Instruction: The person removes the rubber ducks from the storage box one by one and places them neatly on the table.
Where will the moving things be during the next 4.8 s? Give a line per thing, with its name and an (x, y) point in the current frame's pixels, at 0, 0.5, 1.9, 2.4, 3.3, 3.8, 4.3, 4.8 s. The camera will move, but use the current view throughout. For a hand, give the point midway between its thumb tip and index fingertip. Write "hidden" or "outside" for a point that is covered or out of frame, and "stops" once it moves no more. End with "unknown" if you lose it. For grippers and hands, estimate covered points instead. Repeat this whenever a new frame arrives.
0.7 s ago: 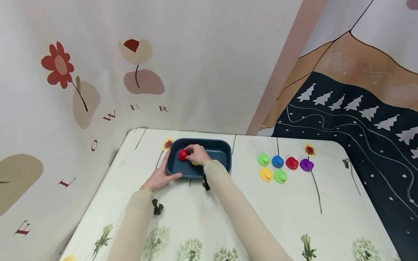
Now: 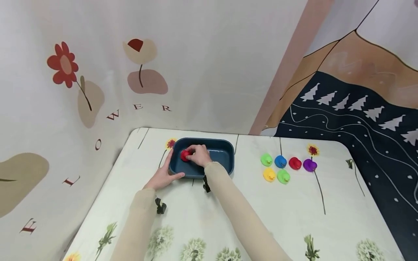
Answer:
red rubber duck: (185, 155) (181, 152) (204, 156) (223, 157) (251, 161) (272, 167) (285, 169) (296, 172)
right hand: (180, 154) (176, 152) (200, 157) (219, 156) (248, 160) (269, 166) (284, 167) (295, 170)

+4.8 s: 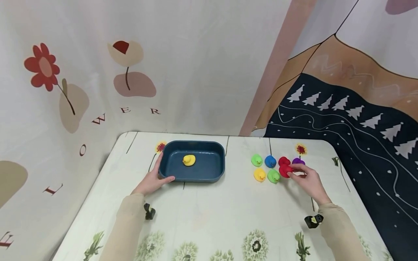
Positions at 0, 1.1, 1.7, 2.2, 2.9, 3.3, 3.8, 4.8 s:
right hand: (284, 170) (288, 175) (288, 177) (290, 173) (277, 164) (264, 165) (246, 168) (213, 161)

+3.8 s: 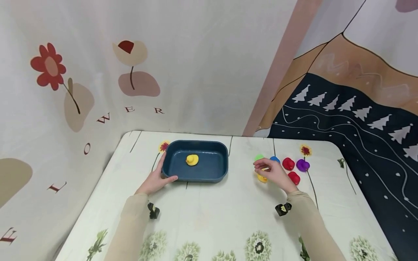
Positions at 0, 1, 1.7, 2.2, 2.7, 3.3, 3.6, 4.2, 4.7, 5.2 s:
yellow rubber duck: (192, 159) (192, 159) (192, 159) (192, 159) (191, 159) (191, 159) (189, 163) (190, 164) (190, 166) (200, 162)
right hand: (249, 168) (217, 161) (200, 161) (189, 160) (183, 160) (182, 159) (180, 163) (181, 164) (183, 166) (194, 162)

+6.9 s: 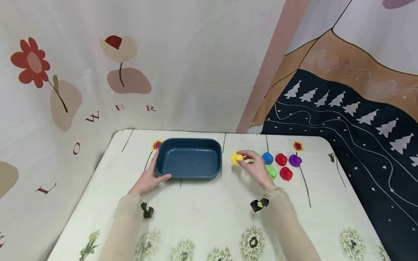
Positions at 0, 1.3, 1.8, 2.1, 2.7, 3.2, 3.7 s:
yellow rubber duck: (237, 158) (268, 165) (281, 168) (288, 169) (299, 171) (300, 174) (300, 175)
right hand: (232, 158) (264, 164) (277, 166) (285, 167) (295, 167) (297, 172) (298, 174)

